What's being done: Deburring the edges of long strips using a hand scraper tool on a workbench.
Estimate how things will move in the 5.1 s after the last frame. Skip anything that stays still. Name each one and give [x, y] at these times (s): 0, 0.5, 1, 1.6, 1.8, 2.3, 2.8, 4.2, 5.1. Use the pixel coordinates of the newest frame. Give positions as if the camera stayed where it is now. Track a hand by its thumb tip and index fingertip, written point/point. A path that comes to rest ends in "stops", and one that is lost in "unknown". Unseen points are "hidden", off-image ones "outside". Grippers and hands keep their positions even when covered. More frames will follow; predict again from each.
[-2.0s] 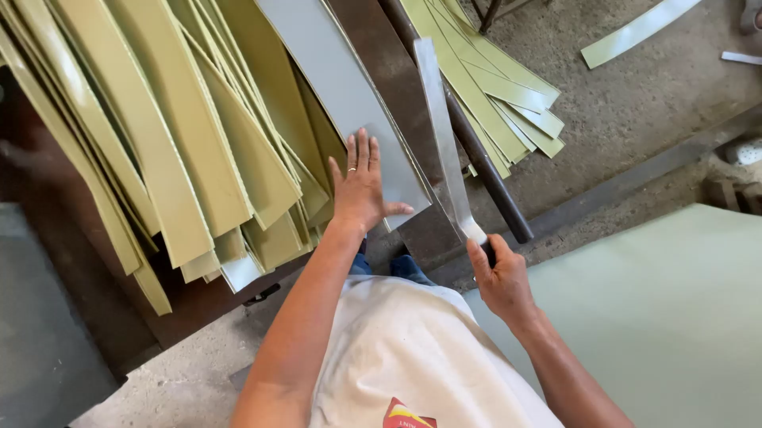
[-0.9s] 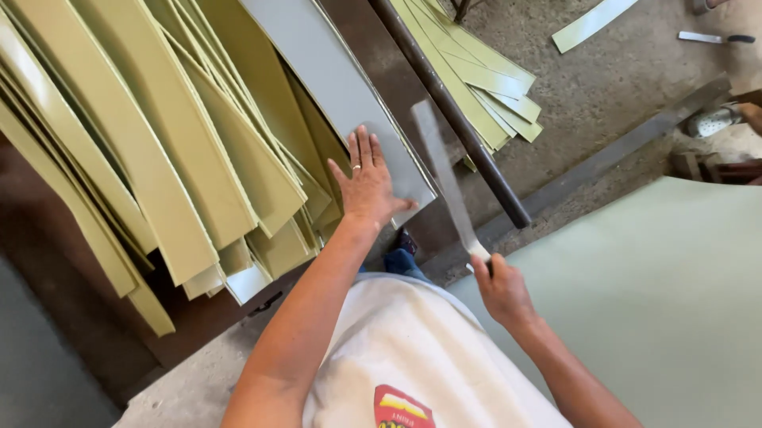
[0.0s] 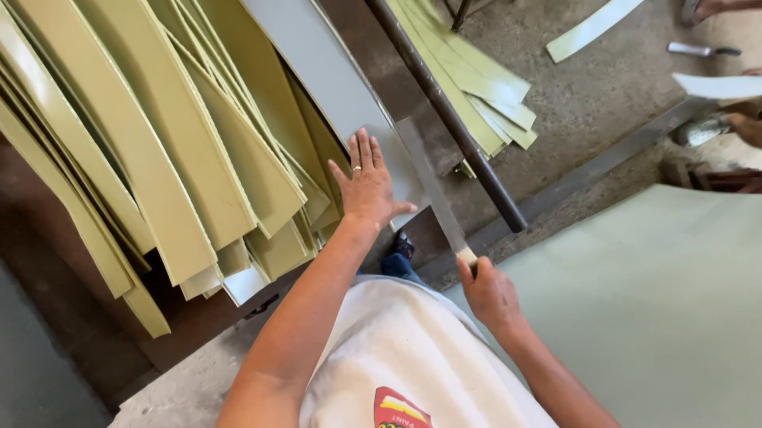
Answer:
flat metal hand tool with black handle: [436, 200] [447, 56] [397, 125] [439, 68] [431, 141] [434, 159] [390, 110] [407, 34] [386, 84]
curved grey and yellow-green metal strip: [321, 62] [306, 36] [300, 36] [306, 42] [307, 42] [342, 100] [333, 94] [333, 95] [339, 92]
left hand: [415, 214]/[368, 137] [394, 170]/[342, 82] [393, 172]/[342, 86] [395, 174]/[343, 85] [395, 170]/[342, 83] [381, 172]/[327, 88] [371, 157]/[320, 66] [344, 117]/[288, 28] [346, 114]/[290, 24]
right hand: [466, 261]/[483, 271] [447, 158]/[464, 177] [434, 161]/[451, 173] [445, 173]/[465, 188] [450, 199]/[468, 213] [451, 231]/[459, 237] [415, 175]/[436, 188] [403, 106]/[416, 128] [408, 145]/[430, 158]

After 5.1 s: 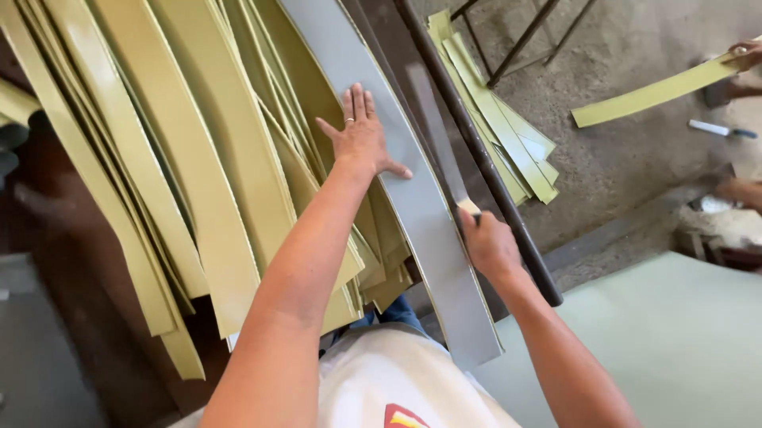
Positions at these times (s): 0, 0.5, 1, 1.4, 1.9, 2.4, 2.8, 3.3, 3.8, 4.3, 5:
flat metal hand tool with black handle: [445, 155] [565, 325] [554, 343] [559, 239] [470, 213] [460, 216] [463, 168] [426, 148] [433, 125] [462, 183] [462, 183]
curved grey and yellow-green metal strip: [402, 160] [431, 207] [449, 267] [442, 244] [440, 235] [442, 250] [437, 240] [434, 238] [430, 231] [446, 251] [438, 213]
left hand: [407, 183]/[363, 91] [447, 258]/[420, 172] [437, 228]/[397, 136] [433, 227]/[396, 139] [433, 225]/[396, 139] [423, 214]/[387, 129] [417, 210]/[378, 121] [415, 213]/[376, 122] [414, 208]/[376, 119] [419, 208]/[380, 118] [451, 191]/[445, 186]
right hand: [462, 217]/[480, 231] [515, 384]/[524, 402] [532, 409]/[539, 410] [521, 293]/[529, 303] [485, 277]/[504, 293] [483, 288]/[497, 306] [466, 232]/[485, 243] [448, 205]/[472, 221] [446, 196]/[468, 211] [505, 235]/[513, 238] [535, 385]/[543, 379]

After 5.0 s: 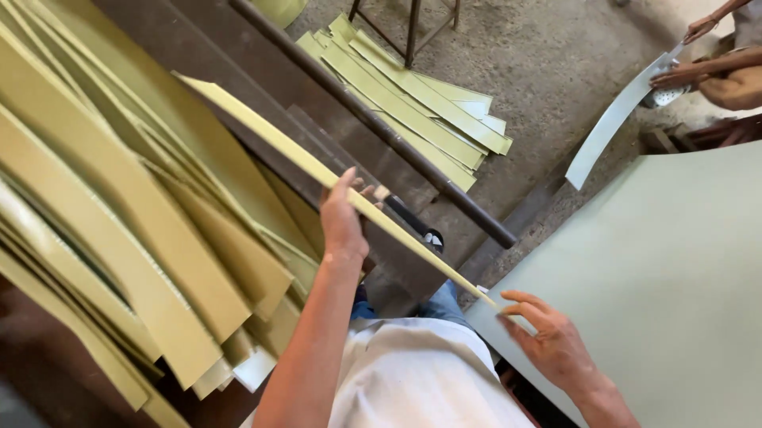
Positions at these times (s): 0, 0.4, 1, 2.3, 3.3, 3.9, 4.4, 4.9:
flat metal hand tool with black handle: [357, 172] [357, 172] [357, 172] [357, 172] [357, 172] [357, 172] [347, 155] [383, 176]
curved grey and yellow-green metal strip: [351, 196] [418, 135] [393, 105] stops
curved grey and yellow-green metal strip: [48, 238] hidden hidden [32, 236] [202, 222] [253, 154] [257, 126] [254, 122]
left hand: [347, 171]/[351, 169] [479, 165]/[457, 158] outside/[717, 133] [160, 329]/[129, 340] [290, 352]/[342, 292] [343, 211]/[332, 223] [350, 172]/[296, 185] [356, 175]/[316, 149]
right hand: [501, 321]/[507, 312] [525, 215]/[544, 178] [473, 151]/[483, 138] [339, 231]/[346, 216] [342, 268]/[334, 263] [379, 206]/[377, 203] [392, 202]/[396, 196] [430, 213]/[434, 210]

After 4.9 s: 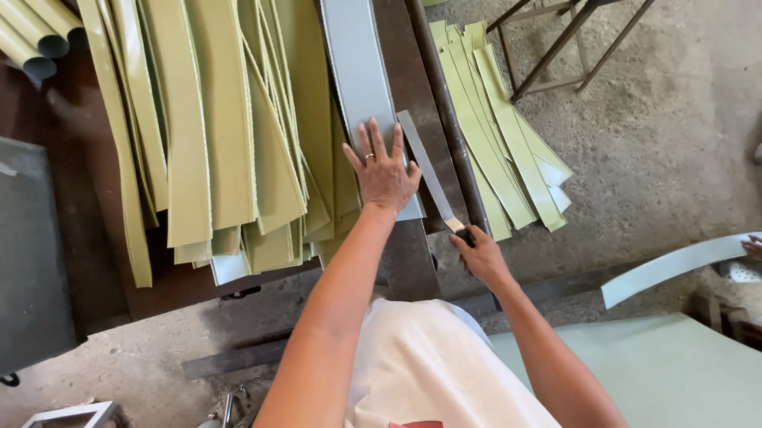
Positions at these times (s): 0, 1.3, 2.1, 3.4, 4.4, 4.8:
flat metal hand tool with black handle: [432, 181] [531, 217] [455, 271] [463, 275] [488, 218] [511, 168]
left hand: [411, 165]/[393, 123] [401, 151]/[393, 123] [398, 156]/[392, 127] [405, 166]/[405, 135] [391, 130]/[384, 98] [391, 130]/[385, 98]
right hand: [451, 238]/[457, 238] [512, 274]/[511, 307] [475, 305]/[487, 333] [478, 306]/[482, 334] [490, 247]/[490, 273] [494, 213]/[493, 243]

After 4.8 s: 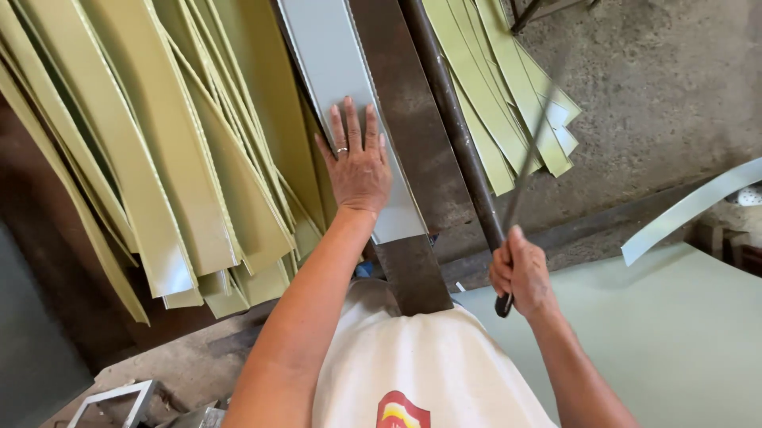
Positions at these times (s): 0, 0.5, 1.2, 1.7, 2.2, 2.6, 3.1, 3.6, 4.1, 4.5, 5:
flat metal hand tool with black handle: [526, 178] [525, 183] [550, 205] [480, 254] [470, 246] [510, 251] [451, 243] [507, 205] [451, 238] [517, 213] [535, 146]
curved grey and yellow-green metal strip: [333, 69] [334, 71] [336, 70] [338, 75] [338, 77] [343, 86] [344, 86] [342, 91] stops
left hand: [382, 141]/[371, 104] [382, 140]/[371, 106] [382, 142]/[371, 105] [380, 140]/[370, 105] [381, 144]/[372, 108] [380, 142]/[369, 111] [380, 132]/[364, 100] [383, 134]/[368, 101] [384, 134]/[366, 100] [372, 105]/[357, 70] [373, 103]/[357, 65]
right hand: [507, 236]/[505, 266] [514, 240]/[512, 272] [507, 268]/[508, 298] [496, 296]/[504, 322] [467, 274]/[468, 293] [503, 304]/[505, 313] [487, 276]/[490, 303] [506, 248]/[503, 279] [474, 272]/[481, 297] [524, 254]/[517, 280] [512, 207]/[504, 240]

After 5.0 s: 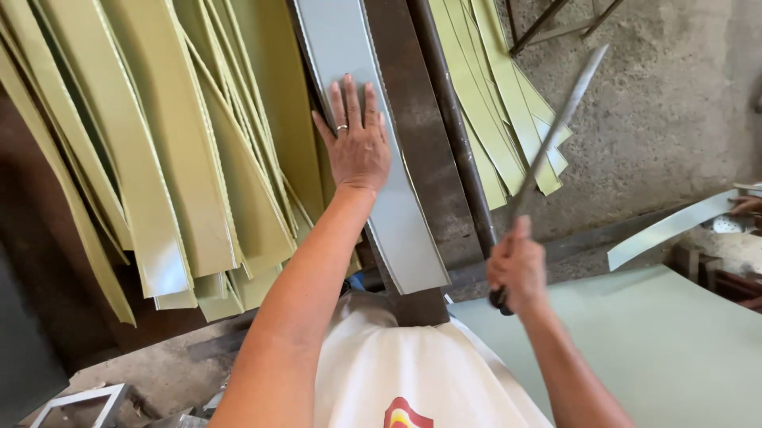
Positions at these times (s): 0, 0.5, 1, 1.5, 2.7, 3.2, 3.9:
flat metal hand tool with black handle: [533, 172] [463, 232] [475, 248] [477, 209] [442, 335] [521, 322] [477, 270]
curved grey and yellow-green metal strip: [355, 107] [344, 100] [354, 93] [358, 113] [361, 166] [363, 168] [366, 180]
left hand: [380, 119]/[367, 81] [381, 119]/[369, 83] [384, 120]/[375, 82] [403, 180]/[385, 147] [401, 224]/[393, 190] [403, 221]/[396, 188] [395, 200]/[386, 167]
right hand: [508, 229]/[499, 261] [480, 266]/[483, 297] [470, 279]/[469, 298] [450, 270]/[469, 291] [465, 389]/[469, 419] [523, 354]/[510, 389] [492, 349]/[488, 347]

